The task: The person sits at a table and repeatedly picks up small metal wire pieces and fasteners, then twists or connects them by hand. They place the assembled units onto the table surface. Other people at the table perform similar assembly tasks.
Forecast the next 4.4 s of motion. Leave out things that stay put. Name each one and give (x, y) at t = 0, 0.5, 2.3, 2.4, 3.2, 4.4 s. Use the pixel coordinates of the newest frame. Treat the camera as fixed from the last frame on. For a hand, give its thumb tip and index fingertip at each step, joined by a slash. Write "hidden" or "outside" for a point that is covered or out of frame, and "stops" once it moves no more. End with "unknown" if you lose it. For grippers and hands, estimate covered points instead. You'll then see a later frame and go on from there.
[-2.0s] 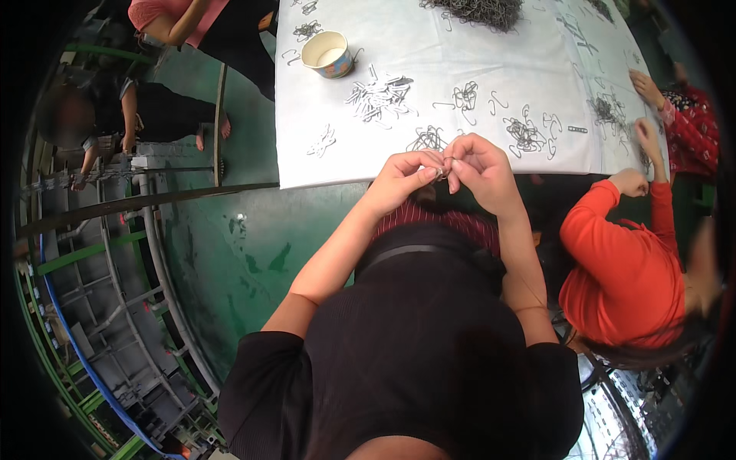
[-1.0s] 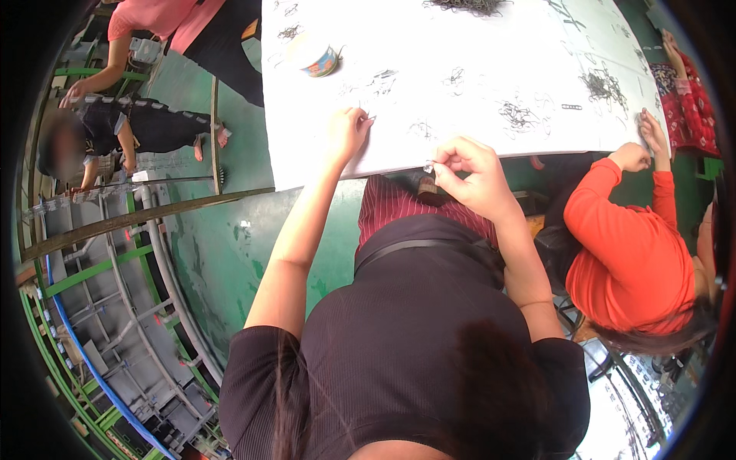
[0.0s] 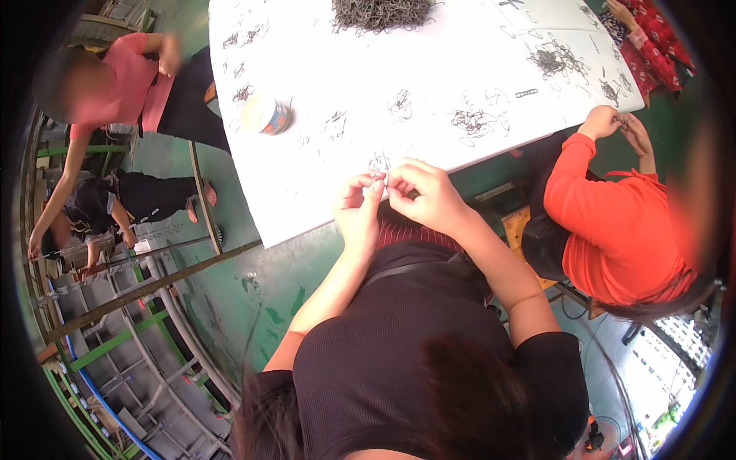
bunch of linked metal hooks and strips: (385, 186) (387, 194) (400, 206) (397, 198) (411, 200) (401, 192)
left hand: (379, 184)/(374, 182) (383, 192)/(374, 192) (398, 209)/(392, 205) (400, 205)/(392, 199) (349, 148)/(347, 144) (399, 182)/(397, 180)
right hand: (392, 193)/(392, 187) (409, 187)/(397, 161) (405, 176)/(407, 179) (413, 181)/(415, 182) (416, 200)/(421, 195) (404, 193)/(408, 188)

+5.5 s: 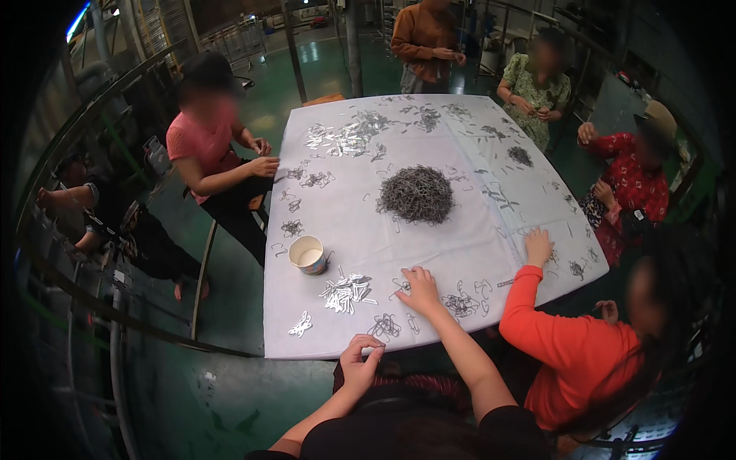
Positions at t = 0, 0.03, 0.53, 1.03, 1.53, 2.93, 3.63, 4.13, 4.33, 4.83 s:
bent wire hook: hidden hidden (408, 284) (408, 277) (383, 322) hidden hidden hidden hidden hidden
right hand: (401, 292)/(405, 275) (400, 293)/(402, 276) (412, 289)/(412, 284) (413, 278)/(418, 278) (386, 317)/(387, 323) (387, 345)/(391, 344) (382, 348)/(385, 347) (381, 345)/(385, 344) (384, 342)/(387, 341) (385, 336)/(389, 336)

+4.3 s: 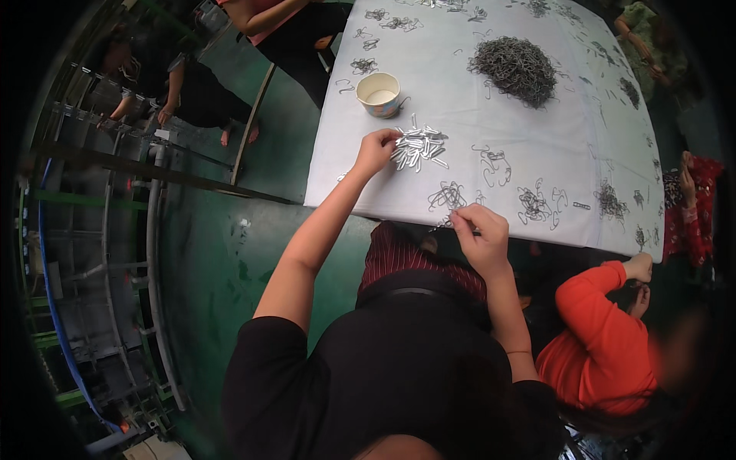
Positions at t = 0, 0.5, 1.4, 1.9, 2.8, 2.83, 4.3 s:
bunch of linked metal hooks and strips: (443, 223) (449, 218) (466, 205) (461, 208) (441, 218) stops
flat silver metal strip: (397, 138) (401, 142) (466, 166) (467, 184) (441, 181) (438, 181) hidden
left hand: (393, 147)/(399, 138) (400, 144)/(400, 137) (465, 164)/(477, 162) (468, 183)/(480, 178) (430, 181)/(450, 170) (425, 180)/(447, 169) (417, 186)/(423, 185)
right hand: (453, 217)/(458, 217) (455, 210)/(460, 212) (473, 195)/(475, 198) (462, 205)/(467, 210) (474, 202)/(466, 202) (473, 203)/(466, 202) (442, 211)/(440, 205)

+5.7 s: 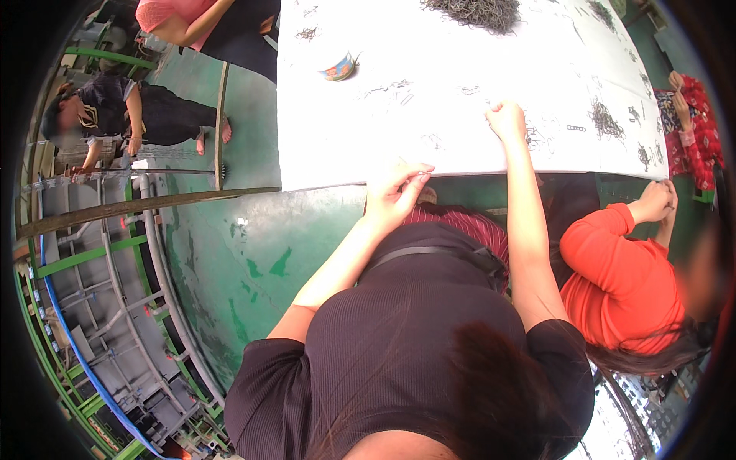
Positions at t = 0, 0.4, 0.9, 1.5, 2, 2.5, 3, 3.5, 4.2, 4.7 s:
bunch of linked metal hooks and strips: (428, 172) (426, 170) (410, 167) (412, 166) (409, 170) (404, 173) (407, 159) (386, 163) (398, 159) (406, 156)
bent wire hook: (489, 107) (491, 99) (484, 102) (422, 148) (415, 153) hidden hidden hidden hidden hidden
bent wire hook: hidden hidden hidden hidden hidden hidden hidden hidden (489, 99) (417, 146)
left hand: (425, 177)/(428, 168) (423, 174)/(426, 167) (405, 155)/(411, 147) (410, 165)/(414, 154) (404, 167)/(408, 156) (369, 140)/(385, 123) (405, 141)/(414, 117) (378, 153)/(400, 146) (398, 157)/(419, 138) (401, 146)/(409, 121)
right hand: (488, 114)/(496, 114) (490, 99)/(494, 97) (479, 109)/(483, 110) (428, 147)/(427, 152) (417, 160)/(416, 160) (413, 168)/(412, 162) (408, 168)/(410, 162) (464, 118)/(467, 115) (483, 115)/(481, 118) (424, 146)/(421, 148)

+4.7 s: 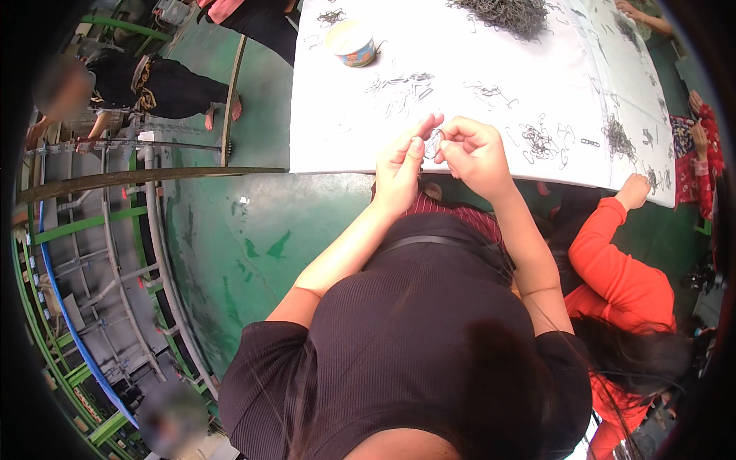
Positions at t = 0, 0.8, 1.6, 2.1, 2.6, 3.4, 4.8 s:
bunch of linked metal hooks and strips: (423, 149) (439, 171) (447, 148) (448, 148) (443, 157) (425, 167) (450, 167)
flat silver metal strip: hidden (395, 109) (437, 138) hidden hidden hidden hidden
bent wire hook: hidden hidden hidden hidden hidden (500, 84) (454, 155)
left hand: (420, 139)/(430, 115) (398, 111)/(388, 100) (436, 137)/(434, 140) (440, 140)/(438, 142) (434, 149)/(432, 145) (425, 166)/(423, 162) (444, 172)/(441, 167)
right hand: (443, 141)/(440, 143) (448, 168)/(450, 164) (450, 155)/(456, 153) (453, 155)/(459, 155) (448, 160)/(453, 151) (503, 83)/(499, 83) (456, 152)/(459, 159)

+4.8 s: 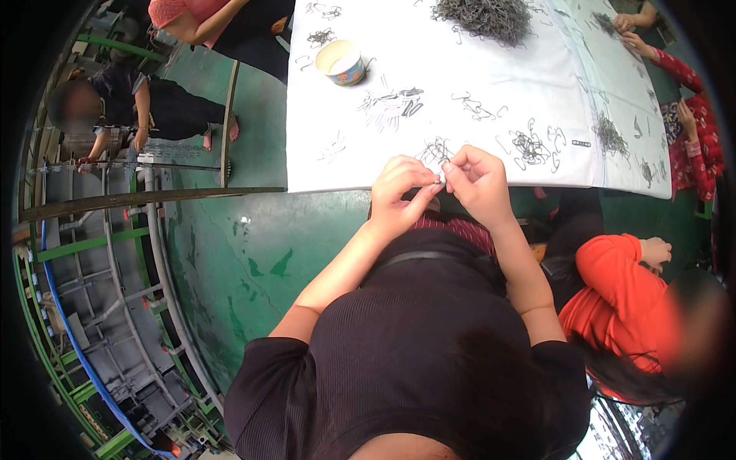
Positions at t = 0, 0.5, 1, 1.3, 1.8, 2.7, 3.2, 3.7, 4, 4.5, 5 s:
bunch of linked metal hooks and strips: (440, 181) (441, 183) (447, 184) (456, 174) (470, 167) (406, 186) (440, 193) (439, 198) (438, 195) (428, 195) (436, 198)
flat silver metal strip: hidden hidden (406, 104) (450, 125) (468, 155) hidden hidden hidden hidden hidden hidden
bent wire hook: hidden hidden hidden hidden hidden (483, 105) (493, 102) (482, 94) (483, 97) (473, 97) (475, 88)
left hand: (435, 186)/(432, 182) (429, 123)/(421, 111) (411, 114)/(404, 112) (450, 124)/(447, 125) (466, 160)/(458, 156) (411, 187)/(401, 184) (437, 193)/(429, 188) (437, 199)/(429, 198) (439, 199)/(432, 194) (429, 192)/(420, 185) (433, 196)/(424, 194)
right hand: (445, 166)/(448, 173) (452, 182)/(452, 180) (453, 182)/(457, 182) (463, 172)/(466, 173) (462, 172)/(468, 178) (488, 110)/(491, 111) (497, 101)/(500, 100) (488, 98)/(489, 99) (485, 100)/(491, 98) (477, 97)/(482, 99) (471, 103)/(481, 94)

